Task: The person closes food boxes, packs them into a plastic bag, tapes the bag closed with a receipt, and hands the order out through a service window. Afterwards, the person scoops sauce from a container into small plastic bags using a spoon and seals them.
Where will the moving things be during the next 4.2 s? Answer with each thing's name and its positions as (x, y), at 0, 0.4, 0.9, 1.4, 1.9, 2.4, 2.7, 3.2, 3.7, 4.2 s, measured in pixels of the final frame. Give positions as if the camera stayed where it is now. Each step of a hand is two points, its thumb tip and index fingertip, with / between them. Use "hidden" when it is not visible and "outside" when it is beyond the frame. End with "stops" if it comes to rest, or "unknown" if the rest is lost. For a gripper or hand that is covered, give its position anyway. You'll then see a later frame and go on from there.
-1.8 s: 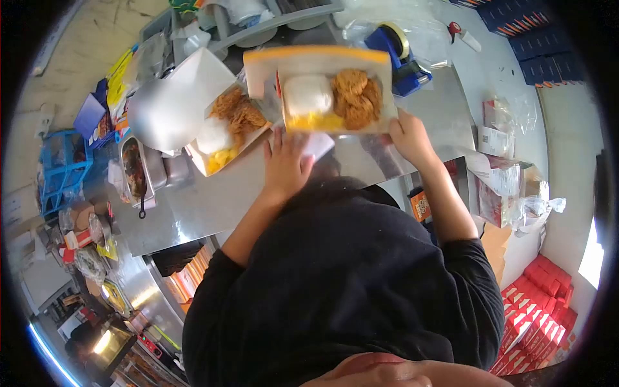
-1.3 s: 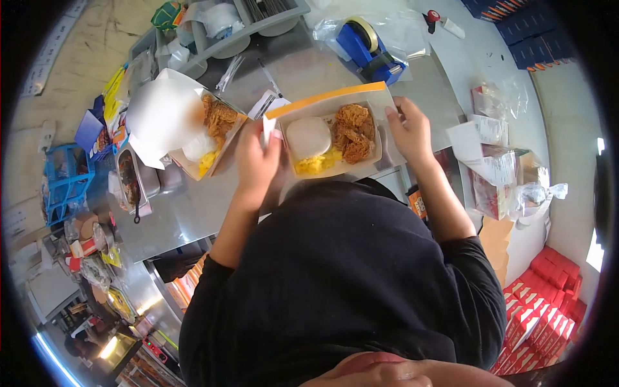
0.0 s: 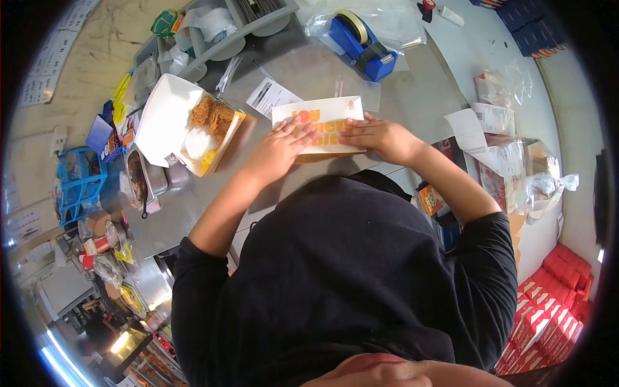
white and yellow meal box: (319, 128) (322, 125) (333, 131) (331, 112) (334, 116) (315, 83) stops
white and yellow meal box: (201, 132) (201, 132) (201, 132) (201, 132) (201, 132) (216, 146) (244, 188) (244, 189) (238, 178) (248, 179)
left hand: (301, 155)/(315, 130) (316, 164)/(332, 144) (370, 71)/(368, 56) (338, 145)/(364, 122) (308, 121)/(308, 98) (207, 181)/(199, 168) (196, 197)/(192, 186) (203, 199)/(209, 189) (244, 203)/(236, 177) (272, 154)/(271, 124)
right hand: (363, 156)/(342, 139) (364, 148)/(349, 135) (396, 73)/(397, 79) (397, 110)/(396, 119) (339, 155)/(344, 147) (276, 131)/(269, 99) (273, 141)/(266, 127) (279, 152)/(282, 151) (276, 189)/(252, 176) (374, 68)/(372, 55)

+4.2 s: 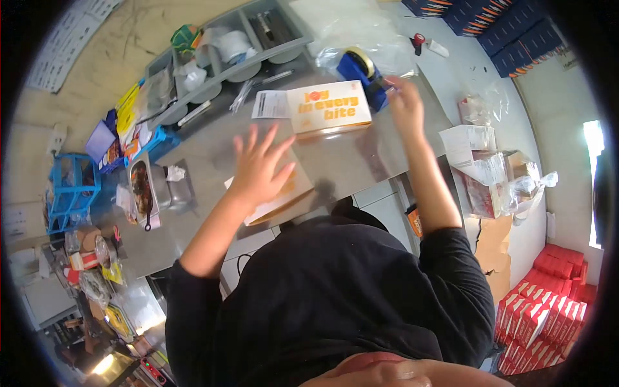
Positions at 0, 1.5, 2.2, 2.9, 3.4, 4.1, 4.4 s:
white and yellow meal box: (273, 189) (277, 158) (274, 164) (281, 152) (272, 169) stops
clear plastic carrier bag: hidden hidden hidden (353, 32) (351, 95) (208, 300) (219, 266)
left hand: (294, 168)/(294, 141) (290, 181)/(280, 145) (297, 175)/(282, 143) (304, 144)/(291, 124) (329, 67)/(345, 69) (178, 335)/(163, 300) (197, 284)/(190, 276)
right hand: (381, 96)/(380, 85) (303, 179)/(313, 183) (406, 58)/(405, 58) (347, 16)/(350, 16) (371, 80)/(362, 69) (277, 240)/(272, 239) (248, 258)/(251, 254)

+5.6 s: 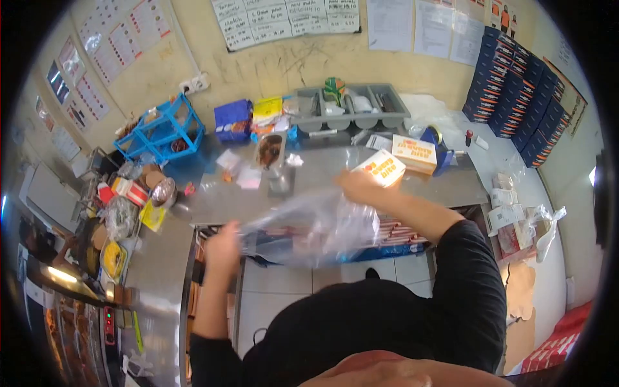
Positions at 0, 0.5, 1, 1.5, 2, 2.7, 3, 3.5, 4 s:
white and yellow meal box: (414, 154) (414, 154) (414, 154) (414, 154) (414, 154) (414, 154) (414, 154) (414, 154) (403, 146)
white and yellow meal box: (380, 171) (380, 171) (378, 165) (365, 183) (343, 193) (316, 179) (340, 181) (371, 150) (392, 117)
clear plastic carrier bag: (305, 229) (340, 281) (326, 220) (306, 222) (292, 221) (329, 191) (361, 202) (378, 179) (399, 119)
left hand: (236, 239)/(234, 231) (312, 284)/(310, 286) (371, 186)/(361, 188) (342, 197)/(333, 204) (302, 219)/(302, 226) (417, 284)/(413, 270) (328, 189)/(335, 188) (364, 191)/(346, 173) (365, 101)/(365, 106)
right hand: (339, 198)/(329, 190) (380, 218)/(380, 215) (390, 143)/(392, 142) (383, 184)/(388, 184) (363, 200)/(357, 200) (356, 193)/(353, 180) (376, 183)/(365, 175) (390, 173)/(389, 173) (408, 151)/(396, 128)

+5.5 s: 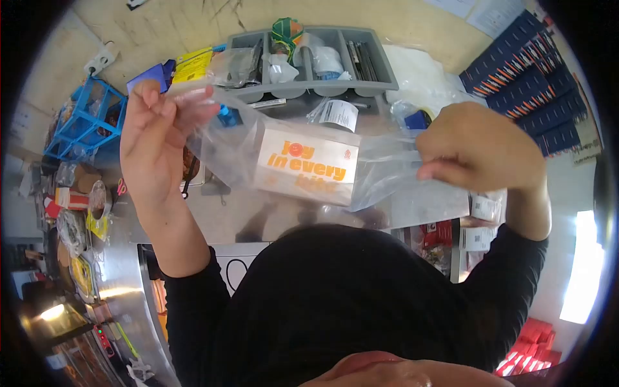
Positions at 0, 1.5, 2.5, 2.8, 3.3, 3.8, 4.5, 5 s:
white and yellow meal box: (308, 163) (299, 139) (292, 143) (289, 144) (279, 170) (296, 170) (305, 213) (334, 185)
clear plastic carrier bag: (309, 166) (310, 150) (310, 151) (312, 145) (285, 166) (286, 174) (301, 214) (328, 194)
clear disposable plastic gloves: hidden (280, 67) (281, 67) (284, 51) (289, 203) (288, 221) hidden hidden
left hand: (173, 108)/(164, 100) (214, 172)/(207, 178) (214, 184)/(209, 186) (219, 174)/(213, 173) (218, 196)/(213, 136) (224, 211)/(232, 147) (178, 254)/(183, 147) (305, 229)/(298, 193)
right hand: (430, 178)/(438, 163) (286, 70)/(297, 65) (288, 66)/(297, 62) (295, 40)/(298, 38) (306, 205)/(303, 202) (292, 219)/(288, 217) (413, 194)/(430, 172) (330, 234)/(337, 171)

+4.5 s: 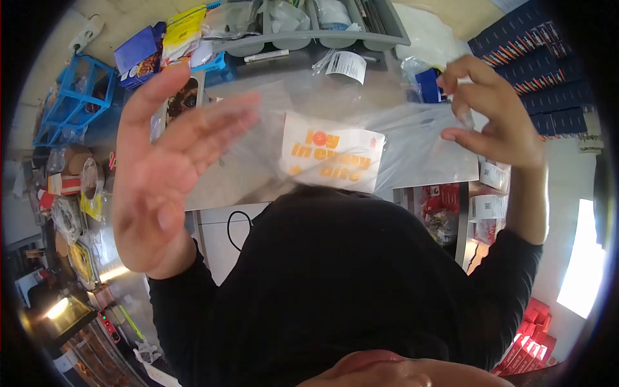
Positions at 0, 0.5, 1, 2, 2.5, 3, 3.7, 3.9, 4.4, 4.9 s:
white and yellow meal box: (333, 157) (348, 136) (351, 147) (344, 174) (361, 218) (355, 186) (350, 170) (354, 163) (361, 145) (345, 145)
clear plastic carrier bag: (339, 150) (343, 145) (313, 183) (347, 185) (324, 202) (359, 171) (373, 175) (347, 195) (377, 169) (360, 175)
white paper receipt: (346, 66) (346, 66) (346, 66) (338, 86) (279, 190) (326, 171) (386, 180) hidden hidden hidden
left hand: (163, 212)/(176, 72) (318, 184)/(310, 143) (337, 165)/(352, 148) (285, 248)/(265, 213) (273, 243)/(154, 175) (325, 199)/(315, 135) (354, 197)/(360, 174) (367, 178)/(377, 155) (385, 159)/(387, 157) (382, 169)/(375, 170)
right hand: (451, 142)/(471, 119) (345, 190)/(353, 120) (323, 197)/(315, 184) (343, 82)/(350, 80) (317, 169)/(311, 162) (346, 153)/(350, 144) (353, 201)/(352, 158) (363, 204)/(359, 189) (359, 110)/(353, 106) (359, 101)/(345, 89)

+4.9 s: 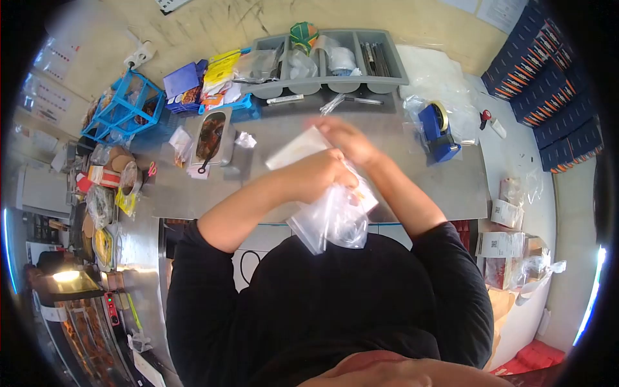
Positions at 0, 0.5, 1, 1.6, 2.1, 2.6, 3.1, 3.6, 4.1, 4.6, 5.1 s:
white and yellow meal box: (319, 169) (300, 147) (322, 175) (322, 175) (322, 175) (322, 175) (322, 175) (322, 175) (319, 181) (358, 213) (491, 365)
clear plastic carrier bag: (327, 193) (309, 150) (301, 143) (314, 170) (328, 193) (330, 181) (330, 182) (327, 178) (329, 176) (356, 221) (491, 369)
left hand: (344, 188)/(339, 189) (307, 140)/(306, 133) (307, 139)/(308, 133) (329, 181)/(335, 162) (323, 193)/(326, 189) (316, 183)/(316, 179) (315, 185)/(315, 181) (314, 184)/(314, 182) (299, 201)/(297, 199) (322, 203)/(328, 176) (442, 326)/(449, 312)
right hand: (329, 132)/(320, 123) (340, 144)/(339, 141) (367, 63)/(371, 59) (310, 160)/(310, 142) (338, 202)/(327, 200) (335, 193)/(334, 180) (331, 198)/(329, 180) (324, 190)/(333, 168) (332, 182)/(342, 160) (361, 231)/(361, 212) (489, 365)/(499, 360)

